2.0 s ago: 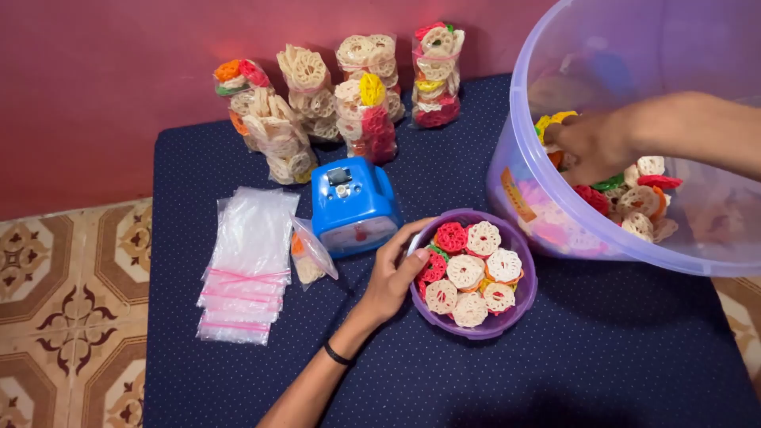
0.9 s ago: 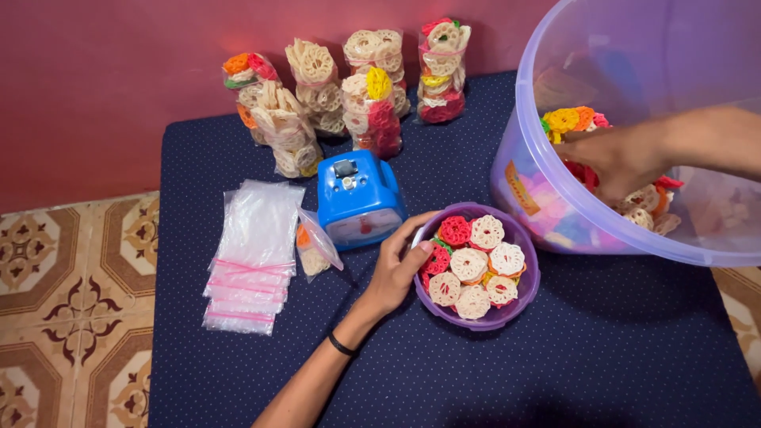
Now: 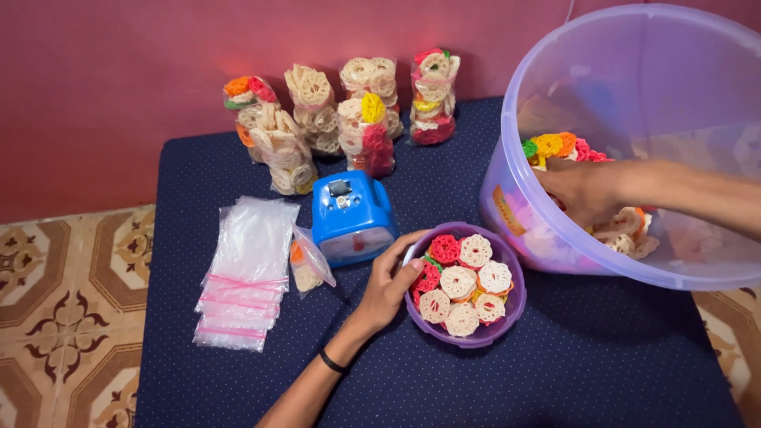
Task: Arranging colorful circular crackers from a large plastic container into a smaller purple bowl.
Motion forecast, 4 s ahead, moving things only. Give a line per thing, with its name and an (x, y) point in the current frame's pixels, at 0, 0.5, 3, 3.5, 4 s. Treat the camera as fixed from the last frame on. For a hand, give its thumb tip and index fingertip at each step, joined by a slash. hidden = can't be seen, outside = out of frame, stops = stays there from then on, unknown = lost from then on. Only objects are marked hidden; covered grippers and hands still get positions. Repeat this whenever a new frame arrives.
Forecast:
handful of orange, red, green and white crackers: hidden (546, 175) hidden hidden (715, 149)
right hand: (554, 241)/(515, 197) (554, 198)/(519, 189) unknown

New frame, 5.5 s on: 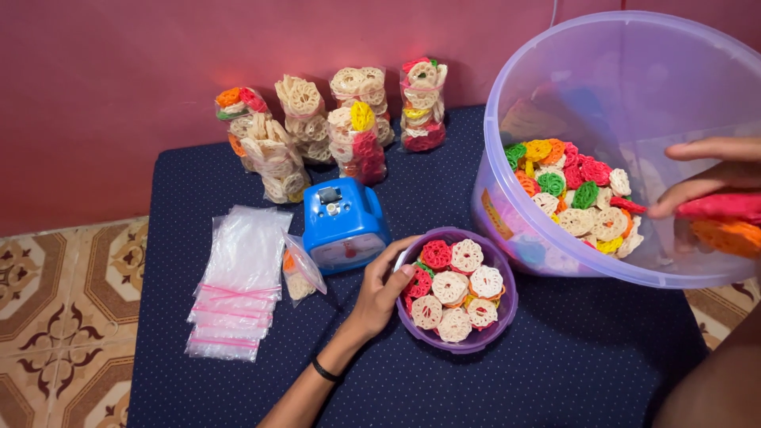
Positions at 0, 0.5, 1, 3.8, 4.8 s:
handful of orange, red, green and white crackers: (725, 220) (745, 201) (523, 333) hidden hidden
right hand: (749, 213)/(669, 147) outside/(749, 158) (553, 341)/(539, 318) (537, 10)/outside (735, 182)/(703, 161)

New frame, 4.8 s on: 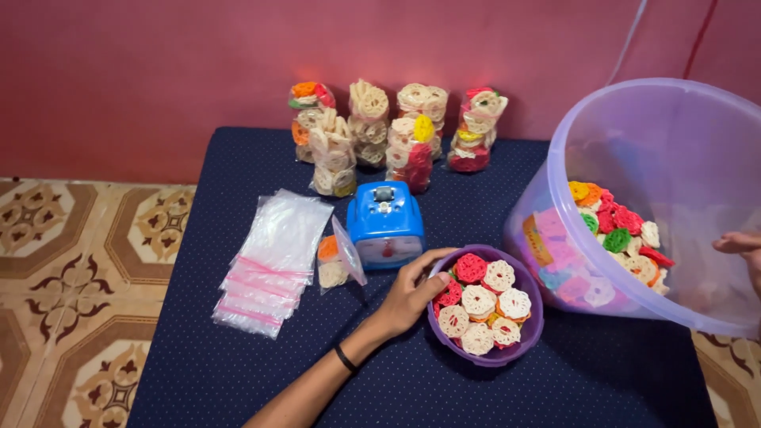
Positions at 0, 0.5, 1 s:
right hand: (759, 261)/(729, 236) outside/(734, 235) (702, 301)/(732, 268)

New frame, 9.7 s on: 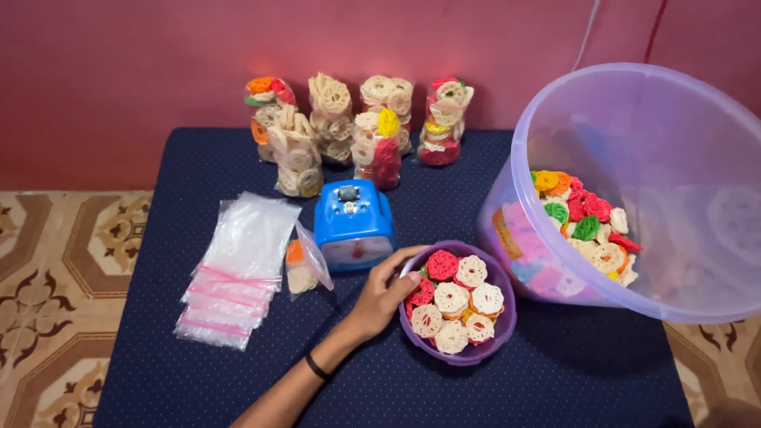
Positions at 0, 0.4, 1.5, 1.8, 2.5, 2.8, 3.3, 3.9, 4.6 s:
handful of green, red and orange crackers: hidden hidden hidden (619, 214) (709, 224) (721, 226) (724, 230) (704, 221) (715, 239)

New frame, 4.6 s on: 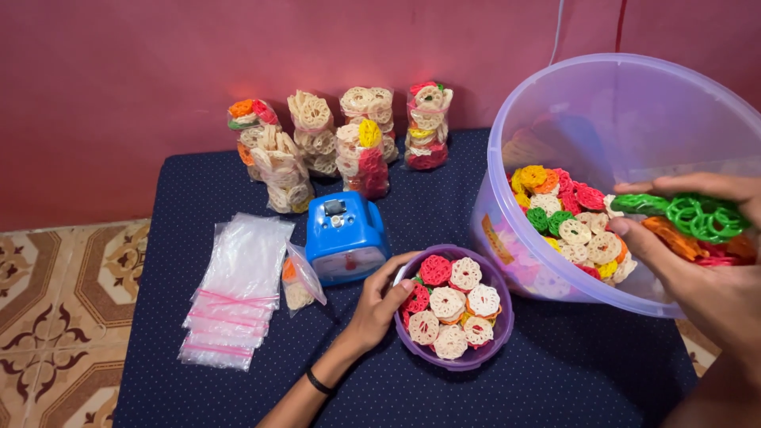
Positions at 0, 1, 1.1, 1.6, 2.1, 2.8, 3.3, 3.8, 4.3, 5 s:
handful of green, red and orange crackers: (693, 227) (705, 224) (702, 224) (695, 231) (716, 225) (715, 229) (715, 229) (733, 216) (700, 239) (717, 256)
right hand: (610, 222)/(657, 183) (620, 214)/(687, 147) (616, 214)/(700, 132) (612, 221)/(654, 181) (723, 198)/(710, 170) (619, 246)/(675, 174) (620, 237)/(662, 175) (629, 228)/(696, 152) (702, 209)/(666, 208) (663, 218)/(659, 228)

